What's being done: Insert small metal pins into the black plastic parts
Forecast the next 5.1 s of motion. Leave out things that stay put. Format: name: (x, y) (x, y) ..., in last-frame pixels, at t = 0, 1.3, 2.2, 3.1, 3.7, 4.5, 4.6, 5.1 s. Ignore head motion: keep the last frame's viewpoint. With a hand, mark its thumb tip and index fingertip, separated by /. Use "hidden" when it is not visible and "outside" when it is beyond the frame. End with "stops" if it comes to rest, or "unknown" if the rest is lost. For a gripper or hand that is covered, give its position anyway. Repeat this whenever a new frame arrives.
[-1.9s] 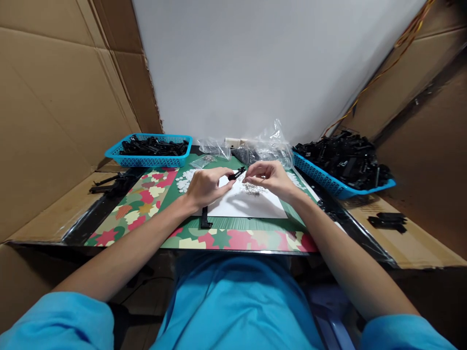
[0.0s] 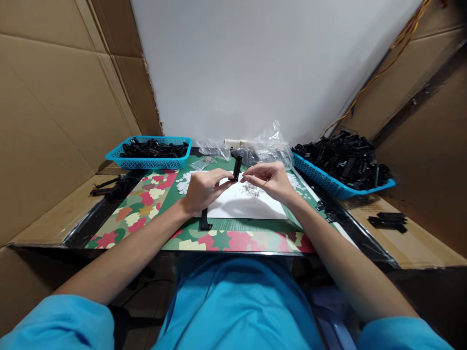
black plastic lever part: (237, 168) (248, 193) stops
left hand: (232, 181)/(233, 179) (240, 185)/(242, 183) (240, 186)/(242, 183) (239, 186)/(237, 183) (240, 186)/(239, 184) stops
right hand: (244, 179)/(243, 178) (245, 179)/(243, 177) (242, 185)/(242, 180) (239, 187)/(242, 183) (241, 189)/(245, 188) (241, 188)/(247, 186) (240, 187)/(250, 189) (242, 185)/(243, 185)

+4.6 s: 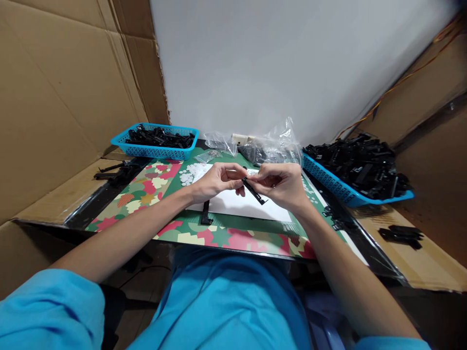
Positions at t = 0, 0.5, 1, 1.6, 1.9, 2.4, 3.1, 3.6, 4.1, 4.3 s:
black plastic lever part: (253, 192) (252, 190) (253, 192) (254, 192) (256, 192) (255, 193) (255, 196) (254, 201) stops
left hand: (246, 184)/(247, 179) (245, 182)/(247, 178) (246, 183)/(248, 179) (245, 185)/(248, 179) (246, 186)/(248, 179) (245, 185)/(248, 180) (246, 188)/(249, 183) stops
right hand: (246, 184)/(256, 187) (249, 182)/(249, 182) (246, 186)/(250, 180) (247, 185)/(248, 182) (247, 185)/(251, 180) (248, 188)/(249, 184) (247, 188)/(249, 182) (249, 196)/(253, 189) stops

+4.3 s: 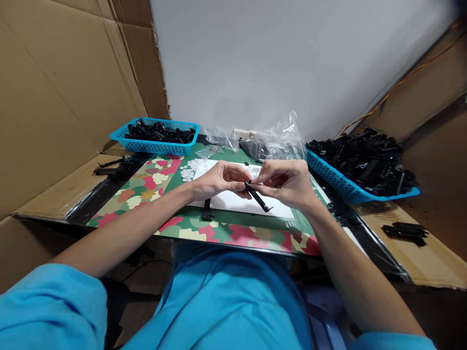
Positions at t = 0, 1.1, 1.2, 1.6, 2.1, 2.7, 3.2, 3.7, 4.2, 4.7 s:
black plastic lever part: (257, 196) (248, 174) (246, 179) (245, 192) (243, 191) (244, 190) (246, 191) (246, 191) (244, 178) (230, 163)
left hand: (248, 187)/(251, 183) (246, 175)/(245, 170) (244, 181)/(244, 175) (238, 193)/(240, 190) (236, 196)/(239, 194) (237, 196)/(238, 196) (237, 195)/(238, 196) (238, 195)/(231, 198) (238, 180)/(237, 178) (227, 164)/(226, 160)
right hand: (250, 194)/(257, 187) (251, 179)/(255, 181) (251, 181)/(253, 185) (248, 194)/(246, 195) (249, 182)/(245, 185) (244, 170)/(246, 174) (242, 175)/(247, 176) (243, 177)/(251, 177) (268, 152)/(266, 153) (244, 181)/(247, 181)

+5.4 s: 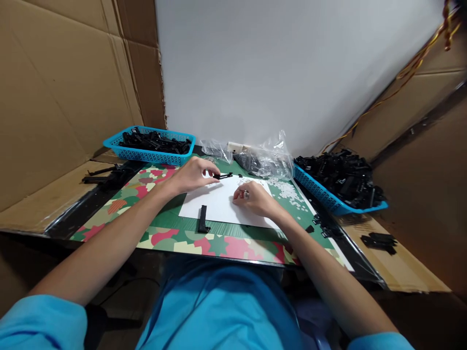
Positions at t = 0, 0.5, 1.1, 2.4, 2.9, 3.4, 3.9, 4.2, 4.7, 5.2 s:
black plastic lever part: (223, 176) (210, 161) (215, 168) (221, 175) (222, 174) (232, 173) (229, 182) (225, 188) stops
left hand: (219, 179)/(220, 176) (211, 165)/(209, 161) (213, 160)/(215, 160) (226, 163)/(228, 165) (227, 162)/(229, 165) (228, 173)/(227, 168) (223, 186)/(228, 182) (218, 187)/(227, 189) (223, 191)/(228, 193) (222, 193)/(227, 194)
right hand: (235, 200)/(235, 200) (219, 182)/(220, 181) (227, 175)/(230, 178) (228, 184)/(226, 190) (223, 189)/(223, 189) (233, 183)/(240, 172) (239, 183)/(234, 175) (252, 167)/(240, 173) (243, 168)/(241, 178) (239, 169)/(237, 179)

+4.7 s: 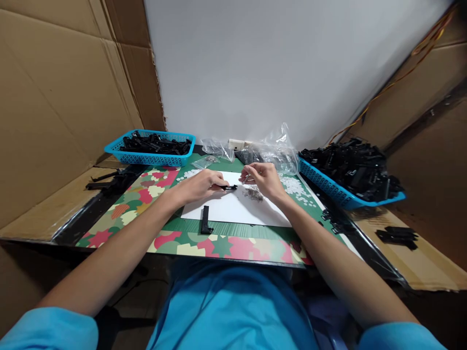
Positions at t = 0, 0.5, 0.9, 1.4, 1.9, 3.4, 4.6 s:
black plastic lever part: (228, 188) (228, 187) (227, 188) (229, 188) (237, 175) hidden (374, 214)
black plastic lever part: (205, 221) (205, 221) (205, 221) (205, 221) (205, 221) (205, 221) (224, 162)
left hand: (226, 191)/(231, 192) (224, 193)/(230, 193) (225, 193)/(229, 194) (226, 193)/(227, 193) (231, 179)/(232, 174) (225, 167)/(225, 173) (232, 166)/(230, 172)

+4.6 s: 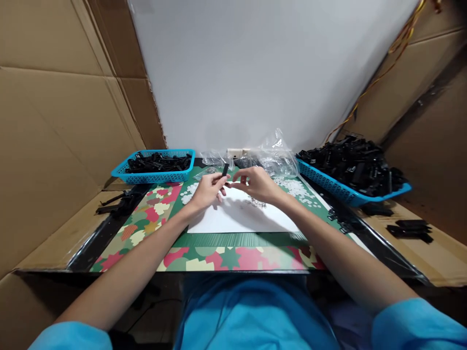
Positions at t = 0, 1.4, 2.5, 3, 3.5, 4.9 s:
black plastic lever part: (224, 173) (230, 193) (236, 182) (234, 181) (232, 178) (235, 173)
left hand: (232, 177)/(231, 182) (235, 199)/(240, 195) (240, 191)/(237, 194) (233, 186)/(232, 190) (233, 180)/(235, 181) (235, 184)/(239, 173)
right hand: (234, 185)/(234, 186) (246, 199)/(247, 201) (237, 189)/(241, 194) (235, 190)/(234, 188) (243, 182)/(241, 184) (239, 187)/(233, 192)

